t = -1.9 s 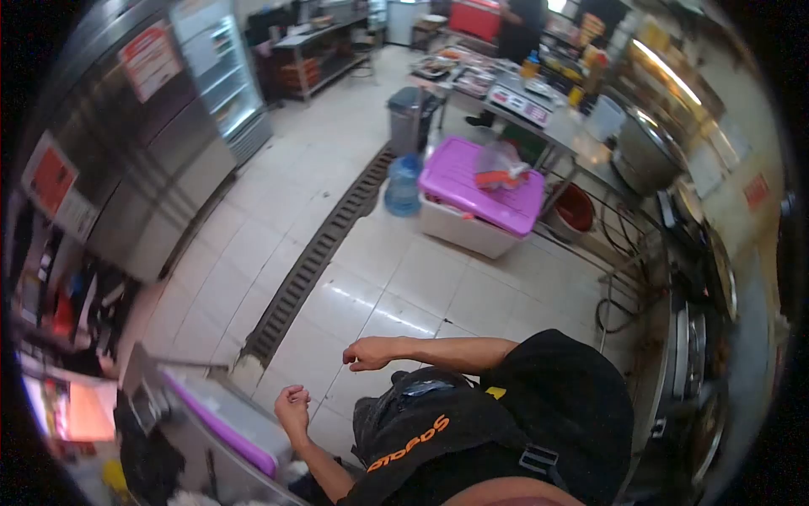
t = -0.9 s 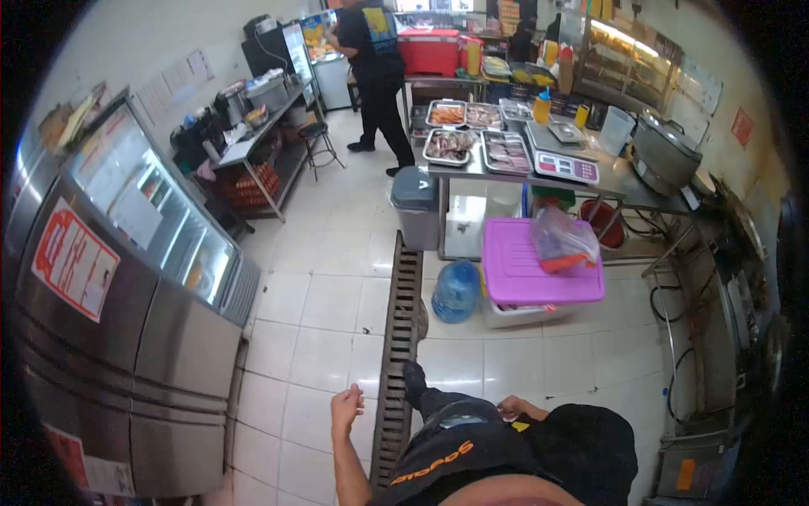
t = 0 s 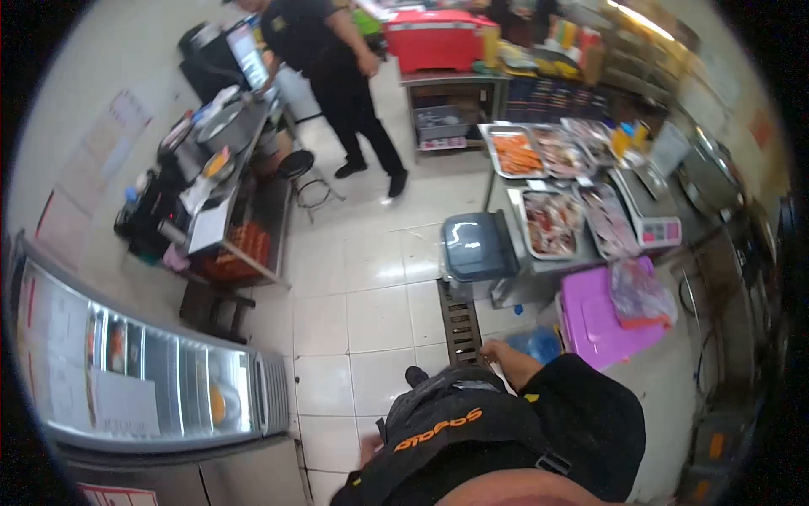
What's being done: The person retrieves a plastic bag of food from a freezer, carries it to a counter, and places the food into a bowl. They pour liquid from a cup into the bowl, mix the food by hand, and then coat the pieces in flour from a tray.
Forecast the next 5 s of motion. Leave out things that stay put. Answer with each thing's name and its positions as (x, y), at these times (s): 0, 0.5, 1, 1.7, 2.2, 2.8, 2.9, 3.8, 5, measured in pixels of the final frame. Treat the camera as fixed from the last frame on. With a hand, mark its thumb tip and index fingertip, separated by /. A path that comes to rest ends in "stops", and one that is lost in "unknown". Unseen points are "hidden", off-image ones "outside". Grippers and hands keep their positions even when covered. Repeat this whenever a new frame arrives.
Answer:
left hand: (373, 415)/(376, 423) (300, 274)/(300, 275) (296, 261)/(299, 268) (289, 141)/(289, 143) (304, 123)/(303, 124) (309, 95)/(310, 96) (307, 86)/(308, 87) (279, 59)/(278, 58) (283, 61)/(283, 60)
right hand: (477, 354)/(482, 360) (432, 274)/(434, 279) (350, 184)/(351, 185) (360, 158)/(360, 161) (360, 89)/(361, 91) (364, 83)/(363, 85) (362, 81)/(361, 83) (306, 47)/(307, 49) (299, 50)/(301, 49)

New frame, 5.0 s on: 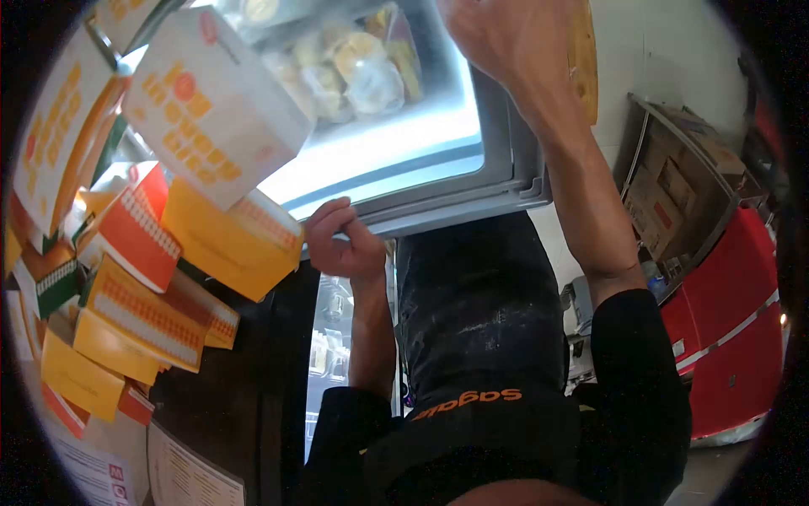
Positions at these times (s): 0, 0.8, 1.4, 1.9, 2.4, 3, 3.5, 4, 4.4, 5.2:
clear plastic bag of yellow food pieces: (364, 73) (359, 61) (355, 52) (409, 36) (518, 189) (422, 154) (396, 168) (396, 192) (360, 287) (413, 270)
sliding glass freezer lid: (348, 95) (248, 111) (233, 122) (233, 122) (233, 122) (233, 122) (233, 122) (233, 122) (233, 122) (295, 77)
left hand: (344, 208)/(351, 212) (348, 204)/(348, 202) (332, 214)/(337, 215) (332, 215)/(338, 216) (372, 240)/(395, 172) (449, 185)/(400, 124) (324, 245)/(300, 179) (317, 283)/(295, 214) (306, 334)/(346, 223) (354, 326)/(404, 188)
right hand: outside (314, 55)/(281, 14) (331, 75)/(370, 29) outside (539, 220)/(587, 184) (515, 243)/(515, 129) (474, 205)/(410, 111) (433, 209)/(369, 187) (279, 59)/(257, 47) outside

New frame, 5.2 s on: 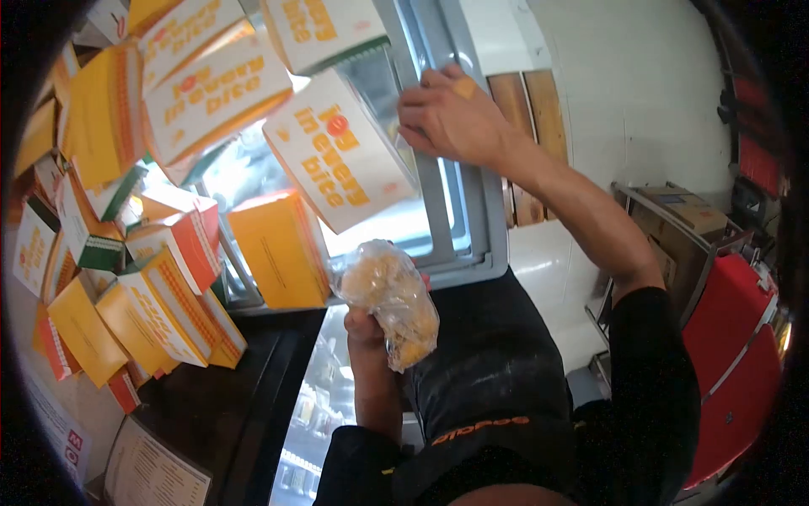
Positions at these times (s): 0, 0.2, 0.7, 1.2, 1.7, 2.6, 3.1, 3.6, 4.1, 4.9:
clear plastic bag of yellow food pieces: (389, 301) (396, 305) (476, 333) (578, 433) (572, 458) (563, 483) (557, 489) (552, 489) (555, 486) (563, 489)
left hand: (346, 316)/(389, 248) (362, 318)/(398, 247) (447, 344)/(483, 285) (557, 449)/(583, 424) (580, 457)/(584, 450) (570, 482)/(570, 481) (564, 491)/(565, 491) (555, 491)/(556, 491) (559, 488)/(560, 487) (565, 489)/(563, 487)
right hand: (414, 130)/(426, 127) (435, 126)/(444, 122) (563, 332)/(560, 288) (547, 454)/(573, 421) (562, 468)/(576, 454) (562, 486)/(565, 478) (559, 488)/(556, 487) (553, 486)/(547, 487) (556, 486)/(550, 487) (560, 493)/(560, 491)

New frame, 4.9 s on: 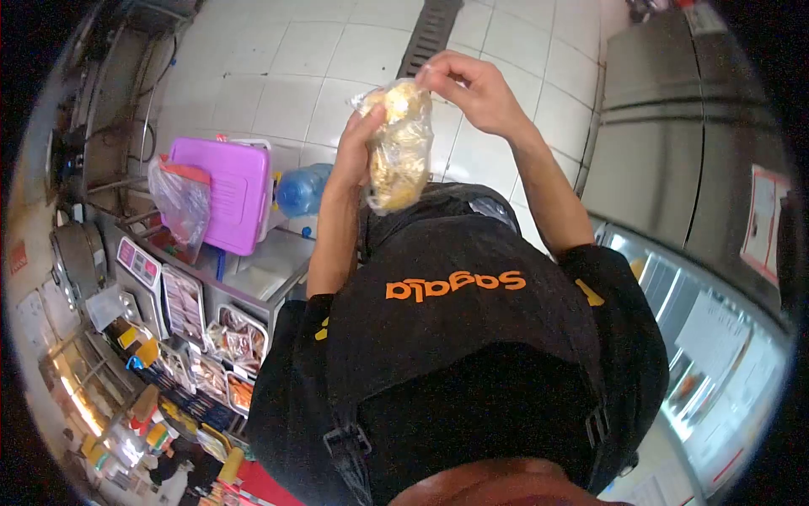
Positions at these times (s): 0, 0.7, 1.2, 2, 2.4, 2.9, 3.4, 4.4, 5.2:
clear plastic bag of yellow food pieces: (398, 145) outside outside hidden hidden hidden hidden hidden hidden
left hand: (379, 106)/(397, 96) outside outside unknown
right hand: (432, 81)/(427, 79) outside unknown

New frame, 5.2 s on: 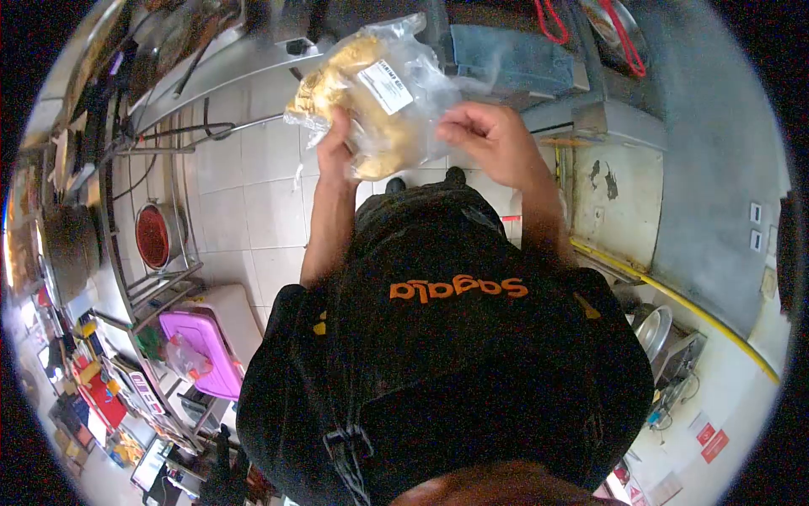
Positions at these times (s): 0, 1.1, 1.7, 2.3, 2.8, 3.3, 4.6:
clear plastic bag of yellow food pieces: (370, 101) (391, 144) (395, 142) (393, 143) (382, 135) (377, 122) (351, 114)
handful of yellow food pieces: hidden hidden hidden hidden (448, 143) (465, 124) outside
left hand: (332, 110)/(360, 89) (366, 134)/(395, 137) (366, 133)/(399, 134) (353, 133)/(393, 125) (341, 135)/(378, 112) (325, 127)/(363, 101) (293, 128)/(321, 93)
right hand: (443, 139)/(441, 129) (421, 198)/(410, 165) (422, 199)/(417, 173) (423, 195)/(416, 160) (447, 163)/(443, 126) (460, 132)/(461, 105) outside

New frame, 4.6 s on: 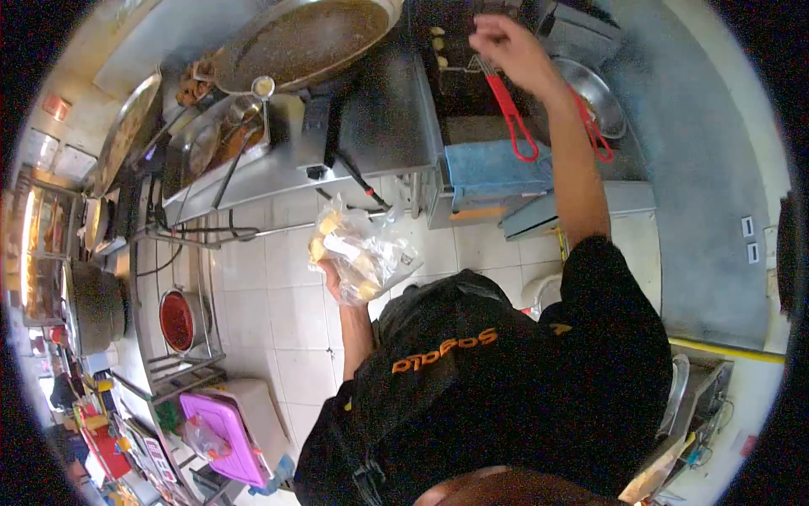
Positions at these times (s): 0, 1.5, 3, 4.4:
clear plastic bag of yellow food pieces: (362, 250) (353, 272) (350, 259) (367, 273)
left hand: (317, 263)/(337, 232) (353, 281)/(362, 239) (356, 254)/(363, 241) (377, 296)/(386, 288)
right hand: (472, 45)/(478, 25) (378, 256)/(385, 249) (391, 253)/(391, 254) (422, 264)/(418, 264)

